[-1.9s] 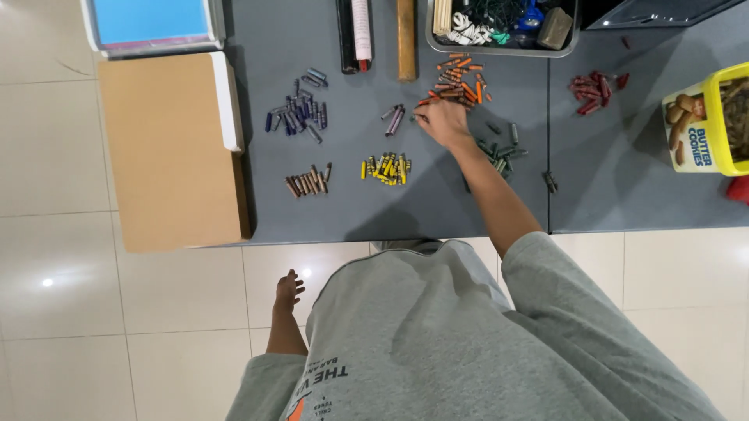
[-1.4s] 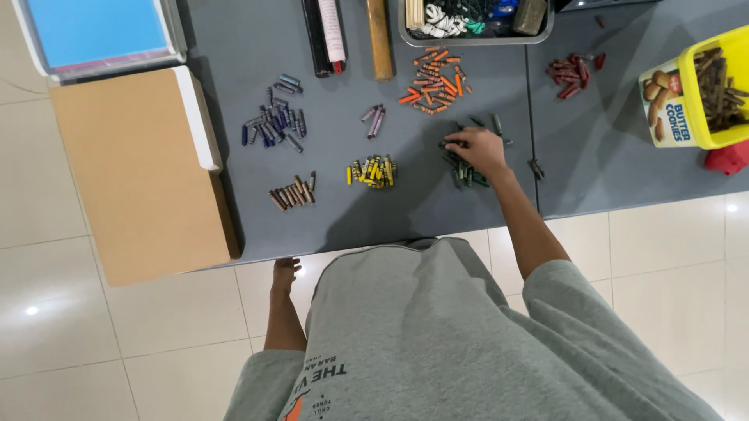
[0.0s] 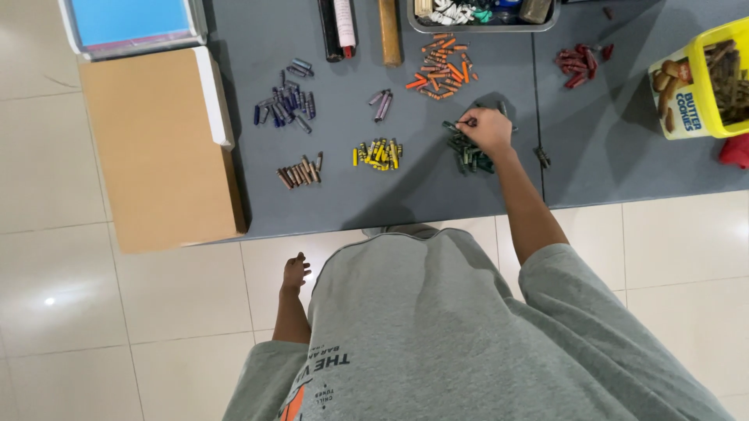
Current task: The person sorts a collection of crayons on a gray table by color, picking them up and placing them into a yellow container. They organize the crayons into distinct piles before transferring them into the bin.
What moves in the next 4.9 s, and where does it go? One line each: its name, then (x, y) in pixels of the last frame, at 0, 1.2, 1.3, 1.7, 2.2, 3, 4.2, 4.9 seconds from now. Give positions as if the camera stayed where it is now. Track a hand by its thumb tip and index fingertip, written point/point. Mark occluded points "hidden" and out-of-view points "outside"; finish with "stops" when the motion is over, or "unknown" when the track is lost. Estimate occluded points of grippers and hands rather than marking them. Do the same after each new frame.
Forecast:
short brown crayon: (466, 122) hidden hidden (244, 131) stops
handful of mixed crayons: hidden hidden hidden hidden hidden hidden (697, 67) outside
left hand: (302, 252)/(305, 258) (311, 322)/(320, 330) (306, 316)/(312, 322) (293, 303)/(298, 306) (320, 361)/(320, 376) (416, 183)/(400, 201) (426, 157)/(387, 174) (435, 161)/(398, 172)
right hand: (456, 126)/(463, 121) (252, 167)/(259, 164) (253, 165)/(260, 164) (283, 134)/(278, 133) (462, 154)/(457, 146) (642, 91)/(648, 67) (700, 60)/(683, 60) (745, 36)/(738, 37)

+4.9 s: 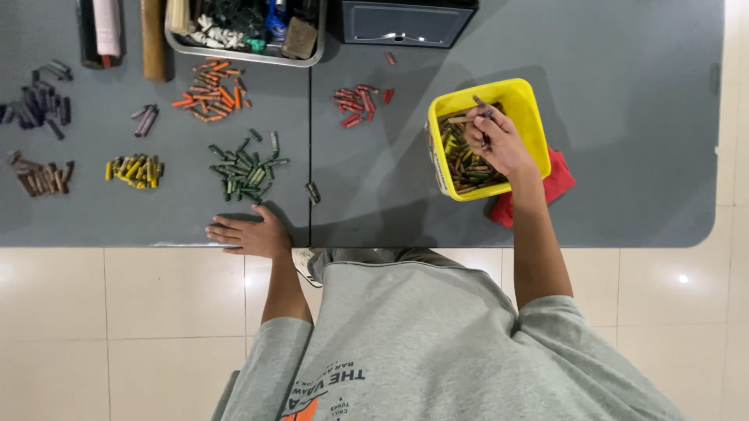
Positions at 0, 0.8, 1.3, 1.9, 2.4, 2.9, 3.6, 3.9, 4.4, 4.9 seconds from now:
handful of mixed crayons: (485, 122) (399, 148) (346, 141) (287, 163) (213, 126) (141, 139) (104, 170) (103, 165) (91, 227) (139, 144)
tan crayon: hidden hidden (310, 154) (247, 179) (180, 157) (98, 152) (82, 196) stops
left hand: (253, 205)/(211, 218) (254, 209)/(212, 220) (250, 214)/(208, 227) (251, 216)/(210, 228) (258, 219)/(216, 229) (264, 222)/(229, 229) (167, 223)/(130, 228) stops
right hand: (477, 119)/(473, 119) (396, 129)/(389, 143) (330, 140)/(329, 143) (270, 176)/(268, 166) (193, 132)/(203, 135) (114, 127)/(121, 134) (75, 160)/(87, 168) (78, 157)/(90, 163) (93, 239)/(87, 225) (135, 154)/(136, 144)

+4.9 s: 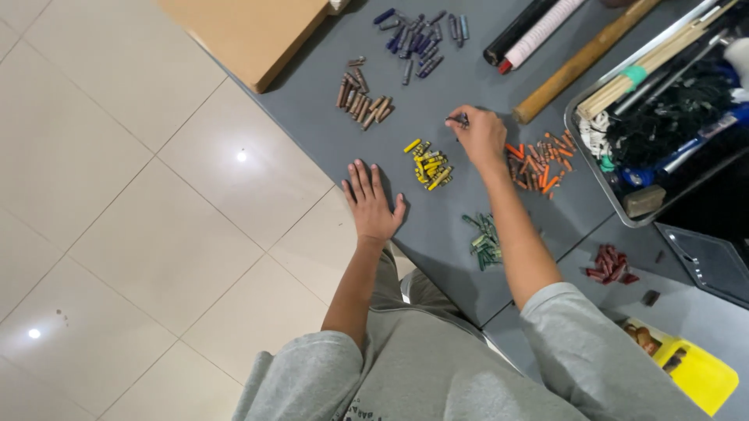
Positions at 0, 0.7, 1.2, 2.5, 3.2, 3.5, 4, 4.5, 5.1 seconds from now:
handful of mixed crayons: (460, 119) (476, 123) (468, 119) (394, 99) (429, 116) (473, 172) (555, 270) (535, 315) (579, 312)
left hand: (400, 194)/(371, 165) (398, 196)/(370, 167) (399, 197)/(371, 168) (402, 194)/(374, 164) (401, 196)/(373, 165) (401, 203)/(372, 172) (393, 211)/(366, 180) (401, 209)/(371, 174) (416, 242)/(382, 204)
right hand: (447, 122)/(455, 115) (497, 113)/(469, 99) (465, 120)/(459, 108) (397, 91)/(378, 84) (433, 103)/(422, 101) (472, 160)/(469, 165) (545, 256)/(542, 262) (525, 311)/(529, 318) (587, 320)/(581, 294)

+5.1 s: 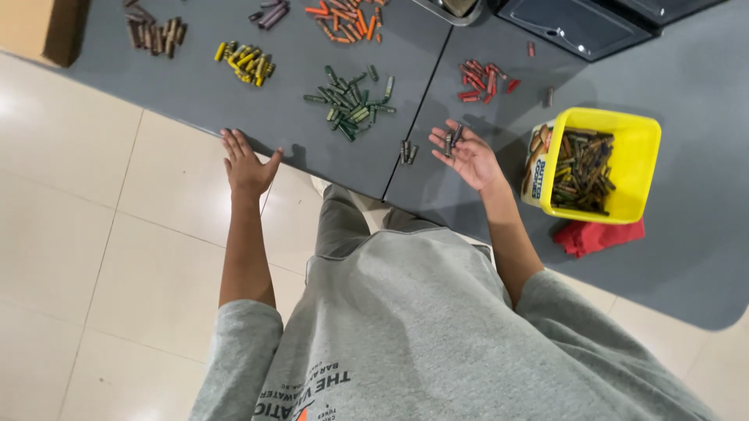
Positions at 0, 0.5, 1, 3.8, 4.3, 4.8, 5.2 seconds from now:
handful of mixed crayons: (452, 140) (435, 136) (423, 121) hidden hidden hidden hidden
dark gray crayon: hidden (428, 144) hidden (381, 183) stops
left hand: (282, 152)/(230, 130) (286, 162)/(226, 135) (201, 177)/(213, 171) unknown
right hand: (460, 143)/(447, 121) (425, 135)/(430, 131) (409, 123)/(422, 118) (547, 186)/(549, 181) (526, 186)/(527, 180) (515, 180)/(514, 175) (519, 187)/(519, 177)

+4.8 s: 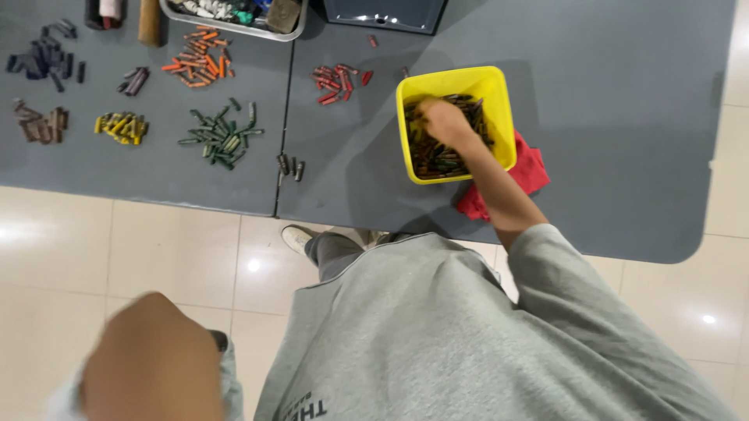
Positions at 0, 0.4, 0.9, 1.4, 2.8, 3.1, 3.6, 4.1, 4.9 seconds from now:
handful of dark purple crayons: hidden (423, 123) (427, 105) hidden (305, 133) (272, 129) (215, 94) (127, 64) (102, 99)
right hand: (425, 119)/(423, 115) (423, 123)/(419, 114) (421, 109)/(420, 111) (407, 135)/(405, 117) (297, 134)/(293, 132) (263, 129)/(273, 135) (205, 97)/(216, 101) (120, 68)/(134, 75) (90, 100)/(96, 105)

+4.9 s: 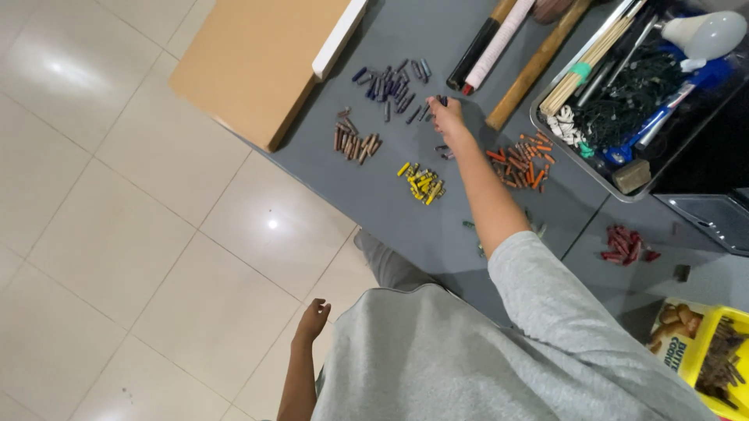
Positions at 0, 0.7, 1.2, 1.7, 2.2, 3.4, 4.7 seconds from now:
handful of dark purple crayons: (439, 103) (438, 120) (392, 136) (364, 135) (413, 129) (423, 94) (412, 115)
left hand: (331, 303)/(324, 299) (296, 166)/(274, 165) (325, 166)/(270, 161) (332, 172)/(270, 162) (333, 175)/(270, 163) (334, 177)/(270, 163) (333, 184)/(271, 164)
right hand: (430, 97)/(428, 102) (444, 110)/(428, 99) (379, 132)/(385, 141) (359, 122)/(354, 134) (412, 119)/(398, 116) (413, 93)/(409, 89) (410, 109)/(403, 112)

